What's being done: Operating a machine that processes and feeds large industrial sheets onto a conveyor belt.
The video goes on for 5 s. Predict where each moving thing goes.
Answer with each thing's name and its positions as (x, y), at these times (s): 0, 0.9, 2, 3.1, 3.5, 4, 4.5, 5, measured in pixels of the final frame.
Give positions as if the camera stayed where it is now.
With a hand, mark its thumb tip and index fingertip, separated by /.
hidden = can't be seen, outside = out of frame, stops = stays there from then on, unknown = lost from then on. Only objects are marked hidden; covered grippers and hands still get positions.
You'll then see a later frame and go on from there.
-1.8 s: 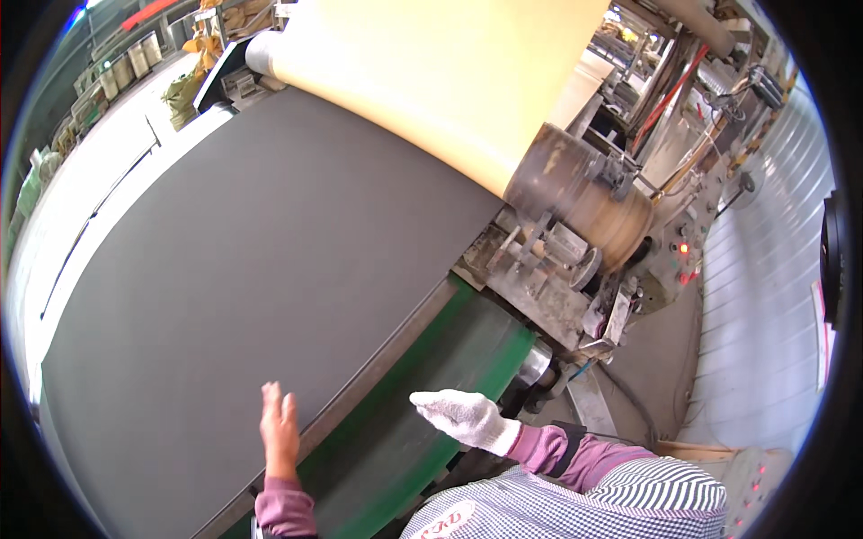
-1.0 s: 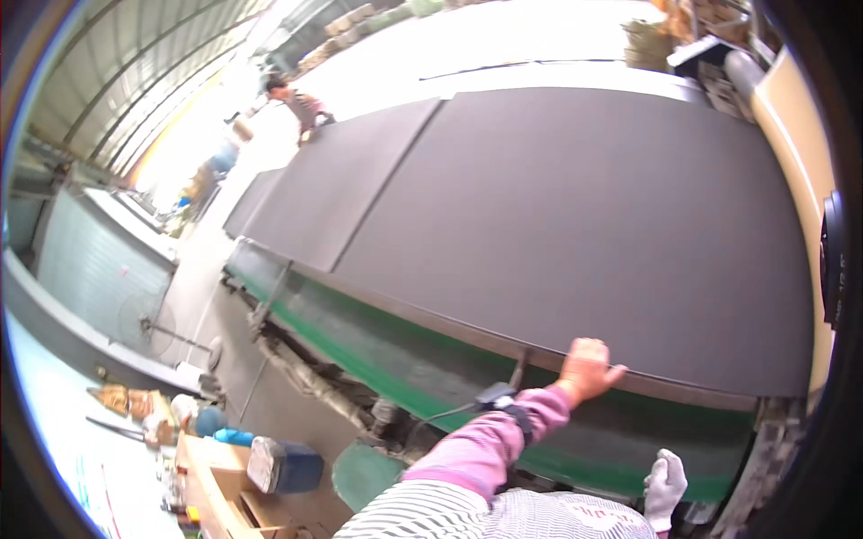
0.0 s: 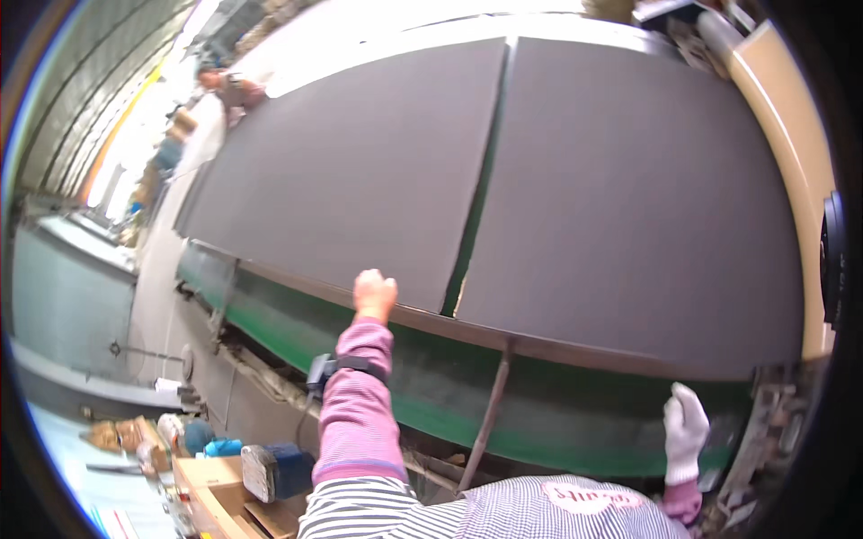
large dark grey sheet: (351, 168) (430, 176) (709, 210) (562, 172) (551, 182) (750, 206) stops
large dark grey sheet: hidden hidden hidden (226, 191) (226, 191) (308, 179) (575, 152) (703, 159)
left hand: (389, 280)/(380, 281) (412, 288)/(400, 286) (607, 337)/(604, 317) (515, 292)/(508, 293) (529, 316)/(514, 316) (429, 300)/(409, 280) (483, 303)/(468, 287) (420, 307)/(411, 301)
right hand: (676, 403)/(677, 390) (675, 329)/(678, 296) (693, 411)/(703, 395) (680, 408)/(681, 392) (648, 378)/(648, 362) (657, 365)/(655, 349) (585, 311)/(586, 298) (698, 317)/(697, 299)

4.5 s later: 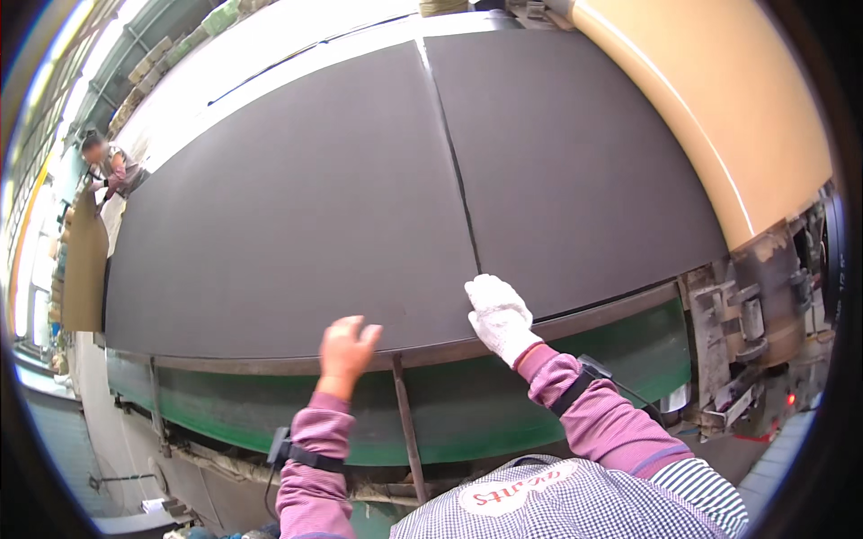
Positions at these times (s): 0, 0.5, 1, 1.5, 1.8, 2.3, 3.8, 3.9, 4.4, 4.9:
large dark grey sheet: (303, 209) (499, 142) (758, 160) (731, 175) (478, 160) (338, 204) (566, 125) stops
large dark grey sheet: hidden hidden hidden hidden (113, 278) (113, 278) (263, 212) (276, 211) (271, 228) (473, 176)
left hand: (375, 330)/(357, 318) (320, 349)/(311, 345) (435, 351)/(431, 329) (561, 323)/(548, 293) (399, 321)/(388, 311) (506, 312)/(482, 302) (393, 331)/(367, 323) (373, 321)/(350, 316) (342, 335)/(328, 333) (295, 348)/(289, 351)
right hand: (478, 308)/(475, 295) (604, 276)/(596, 259) (663, 253)/(662, 242) (607, 393)/(606, 381) (601, 397)/(596, 396) (608, 383)/(602, 373) (460, 305)/(459, 284) (480, 294)/(480, 286) (604, 270)/(592, 247) (646, 259)/(646, 257)

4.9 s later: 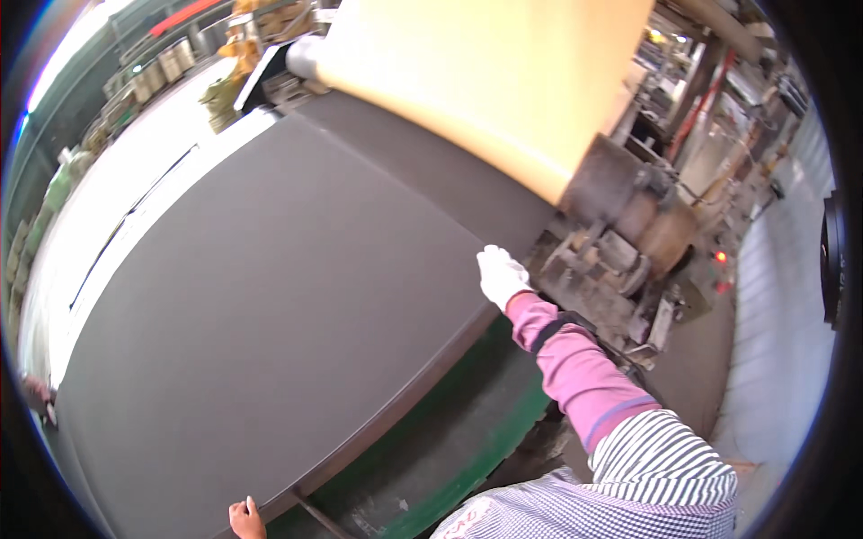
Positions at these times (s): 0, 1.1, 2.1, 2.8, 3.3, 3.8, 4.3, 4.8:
large dark grey sheet: (263, 310) (197, 386) (232, 351) (300, 293) (300, 293) (300, 293) hidden hidden
large dark grey sheet: hidden hidden hidden (146, 458) (171, 410) (249, 325) (309, 272) (280, 305)
left hand: (246, 501)/(245, 505) (290, 478)/(288, 488) (304, 464)/(298, 476) (266, 501)/(244, 504) (237, 511)/(225, 515) (288, 496)/(278, 490) (371, 441)/(355, 421) (304, 440)/(299, 436)
right hand: (484, 266)/(485, 263) (500, 420)/(489, 418) (420, 421)/(413, 421) (362, 419)/(346, 403) (395, 362)/(390, 357) (454, 320)/(453, 317) (485, 290)/(481, 272) (521, 446)/(516, 438)

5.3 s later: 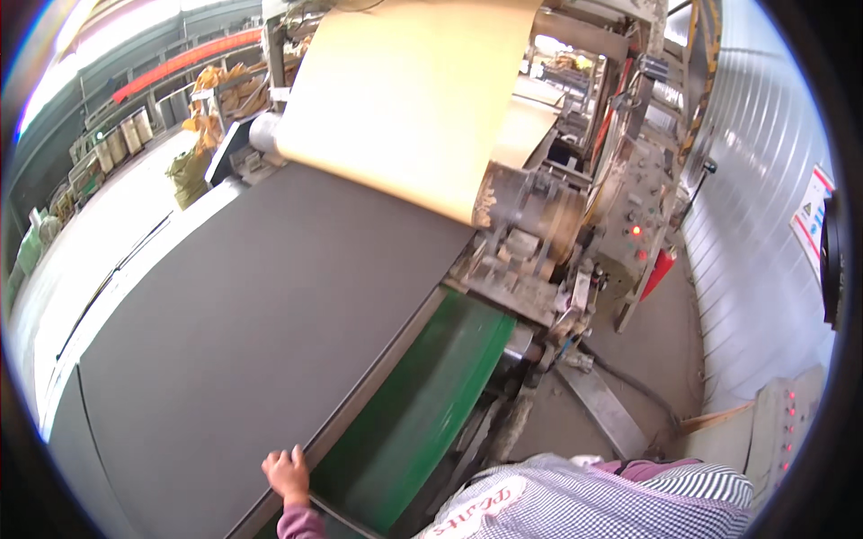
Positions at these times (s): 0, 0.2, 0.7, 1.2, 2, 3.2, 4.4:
large dark grey sheet: (74, 458) (74, 458) (74, 458) (74, 458) (169, 406) (274, 299) (200, 369)
left hand: (297, 450)/(291, 460) (315, 437)/(299, 435) (267, 475)/(262, 475) (296, 437)/(283, 437) (249, 511)/(246, 512) (345, 415)/(329, 403) (259, 478)/(264, 500)
right hand: (562, 469)/(565, 465) (564, 459)/(568, 456) (559, 454)/(562, 450) (536, 423)/(540, 421) (550, 438)/(555, 434) (542, 457)/(546, 455) (520, 417)/(525, 419)

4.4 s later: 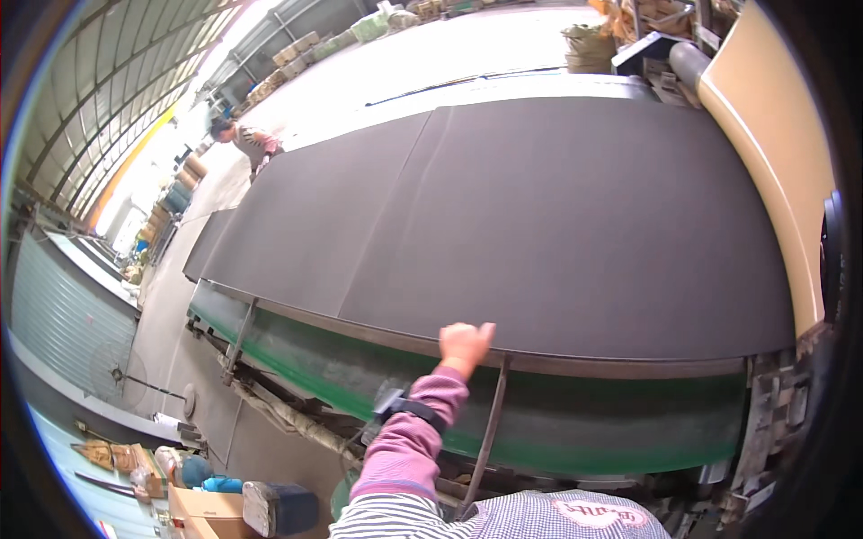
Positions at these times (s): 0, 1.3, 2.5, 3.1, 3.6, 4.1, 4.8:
large dark grey sheet: (566, 222) (683, 231) (683, 231) hidden hidden hidden hidden
large dark grey sheet: (310, 209) (463, 208) (740, 237) hidden hidden hidden (658, 222)
left hand: (493, 326)/(470, 339) (470, 334)/(448, 319) (559, 356)/(558, 336) (498, 312)/(487, 304) unknown
right hand: (632, 515)/(629, 520) (603, 344)/(612, 323) (677, 452)/(686, 436) outside outside outside (690, 459)/(692, 447)

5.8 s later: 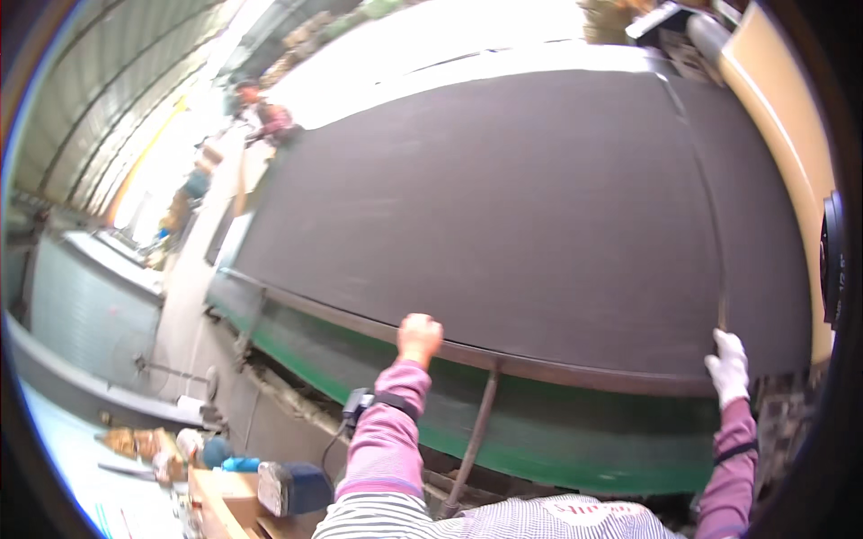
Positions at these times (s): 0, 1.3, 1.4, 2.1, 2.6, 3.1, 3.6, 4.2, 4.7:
large dark grey sheet: (485, 209) (584, 225) (554, 210) (612, 219) (612, 234) (718, 202) (718, 202) (718, 202) hidden
large dark grey sheet: hidden (255, 186) (255, 186) (255, 186) (255, 186) (380, 206) (411, 220) (540, 201) (585, 207)
left hand: (437, 320)/(428, 324) (521, 350)/(506, 357) (554, 349)/(535, 355) (539, 356)/(528, 325) (495, 345)/(494, 347) (408, 312)/(389, 302) (391, 318)/(388, 319) (419, 319)/(419, 316) (544, 332)/(536, 324)
right hand: (715, 359)/(721, 332) (644, 488)/(642, 483) (648, 473)/(641, 478) (628, 467)/(633, 458) (624, 467)/(625, 463) (614, 387)/(615, 365) (622, 352)/(625, 324) (717, 314)/(715, 316) (636, 403)/(643, 391)

